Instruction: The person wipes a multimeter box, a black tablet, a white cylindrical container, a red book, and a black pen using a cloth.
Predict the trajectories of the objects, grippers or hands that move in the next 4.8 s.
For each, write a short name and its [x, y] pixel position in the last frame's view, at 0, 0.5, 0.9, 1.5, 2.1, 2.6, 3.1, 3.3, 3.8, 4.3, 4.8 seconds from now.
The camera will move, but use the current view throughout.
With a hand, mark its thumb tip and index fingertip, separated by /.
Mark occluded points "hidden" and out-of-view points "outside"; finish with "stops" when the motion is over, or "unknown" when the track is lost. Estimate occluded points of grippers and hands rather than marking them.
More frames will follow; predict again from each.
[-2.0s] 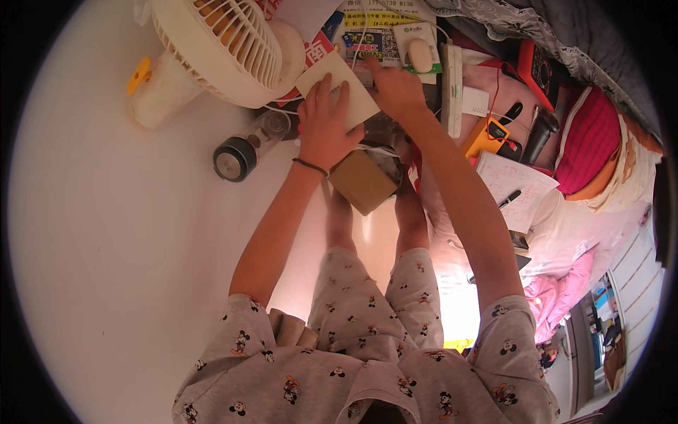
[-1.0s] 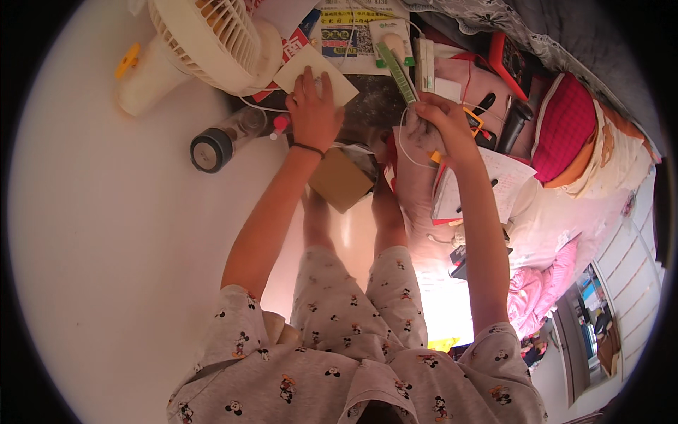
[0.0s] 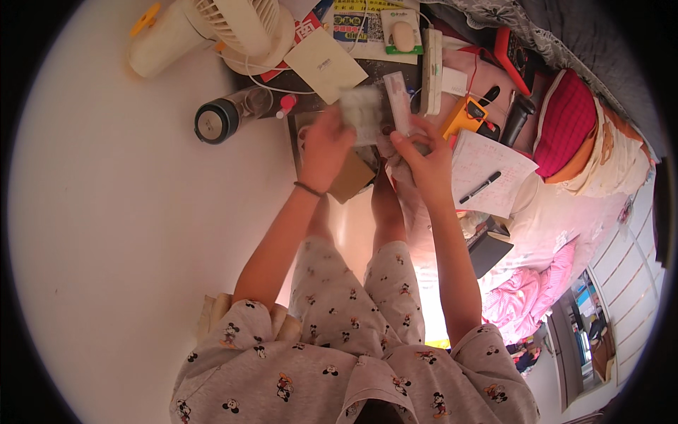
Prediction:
ID card in clear plastic holder: [397, 103] [415, 110] [408, 117] [376, 131] [352, 131] [356, 123] [369, 144] [359, 131] [366, 140] [373, 146] [356, 137]
gray wiping cloth: [408, 161] [425, 157] [415, 158] [400, 176] [370, 134] [380, 154] [398, 132] [381, 148] [416, 122] [423, 160] [390, 188]
pill blister pack: [361, 114] [348, 161] hidden hidden hidden hidden hidden hidden hidden hidden hidden
left hand: [343, 119]/[342, 102] [348, 156]/[341, 146] [369, 157]/[359, 154] [356, 133]/[377, 113] [368, 161]/[380, 121] [356, 150]/[372, 113] [366, 147]/[378, 122] [362, 147]/[370, 116] [360, 142]/[377, 116] [378, 168]/[371, 110] [284, 128]/[347, 82]
right hand: [393, 135]/[407, 119] [411, 137]/[425, 122] [406, 144]/[421, 132] [376, 168]/[403, 137] [377, 139]/[377, 117] [379, 157]/[373, 140] [402, 130]/[400, 114] [391, 139]/[387, 122] [411, 119]/[412, 105] [405, 142]/[404, 150] [389, 158]/[387, 167]

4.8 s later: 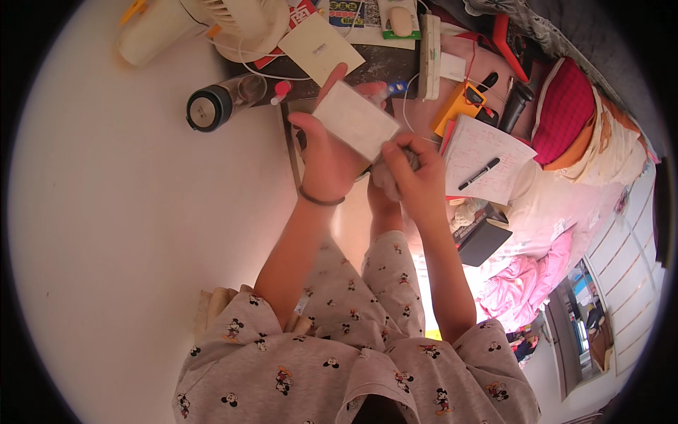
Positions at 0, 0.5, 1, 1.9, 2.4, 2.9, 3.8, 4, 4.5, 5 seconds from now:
ID card in clear plastic holder: [356, 120] [360, 121] [367, 126] [362, 129] [374, 127] [384, 138] [376, 148] [365, 135] [407, 172] [500, 161]
gray wiping cloth: [392, 173] [364, 159] [371, 165] [360, 169] [372, 154] [385, 172] [403, 158] [365, 185] [433, 201] [490, 187]
left hand: [282, 110]/[346, 64] [322, 91]/[386, 94] [336, 85]/[398, 100] [329, 80]/[395, 102] [343, 88]/[402, 106] [357, 92]/[411, 117] [348, 95]/[404, 113] [340, 86]/[392, 107] [422, 189]/[417, 140] [391, 120]/[386, 94]
right hand: [391, 142]/[388, 151] [366, 171]/[359, 157] [377, 179]/[362, 166] [372, 193]/[359, 184] [372, 174]/[364, 161] [385, 187]/[382, 177] [402, 162]/[399, 148] [369, 198]/[365, 186] [425, 170]/[418, 178] [507, 170]/[498, 174]

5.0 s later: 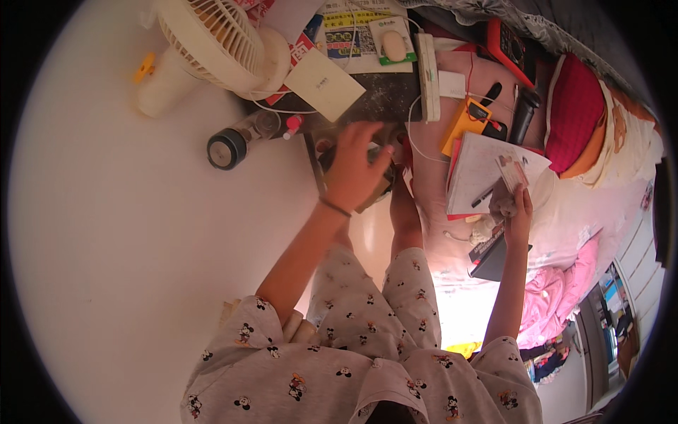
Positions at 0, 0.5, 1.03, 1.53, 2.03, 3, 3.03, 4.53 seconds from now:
gray wiping cloth: [503, 201] [502, 215] [499, 214] [500, 212] [496, 207] [486, 208] [487, 210] [432, 204]
small blue box: [312, 26] [312, 26] [317, 26] [318, 27] [328, 32] [373, 142] [374, 156] hidden
left hand: [391, 147]/[384, 122] [329, 51]/[317, 41] [330, 46]/[316, 32] [328, 47]/[322, 32] [329, 35]/[323, 17] [381, 147]/[362, 120] [381, 158]/[363, 133] [355, 141]/[353, 133]
right hand: [520, 183]/[511, 187] [516, 195]/[514, 204] [514, 198]/[511, 200] [515, 193]/[512, 193] [511, 192]/[508, 192] [503, 198]/[500, 194] [503, 199]/[501, 195] [442, 180]/[438, 178]

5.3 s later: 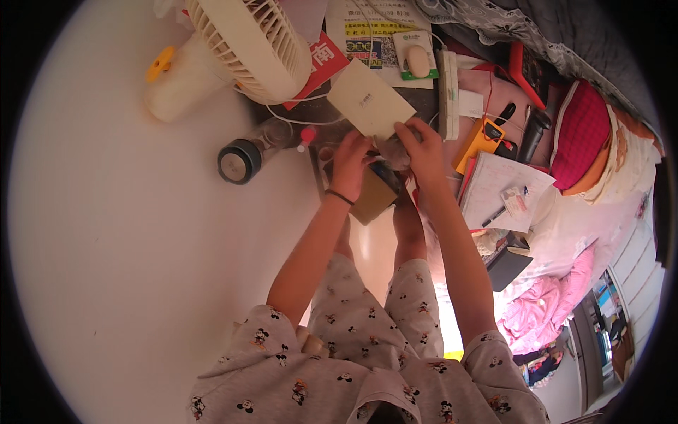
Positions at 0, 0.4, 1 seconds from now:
gray wiping cloth: [394, 152] [402, 208] [381, 190]
cream notebook: [371, 101] [376, 134] [382, 175]
left hand: [367, 135]/[370, 126] [314, 112]/[380, 88] [324, 143]/[390, 116]
right hand: [398, 124]/[399, 130] [407, 174]/[403, 179] [384, 206]/[370, 184]

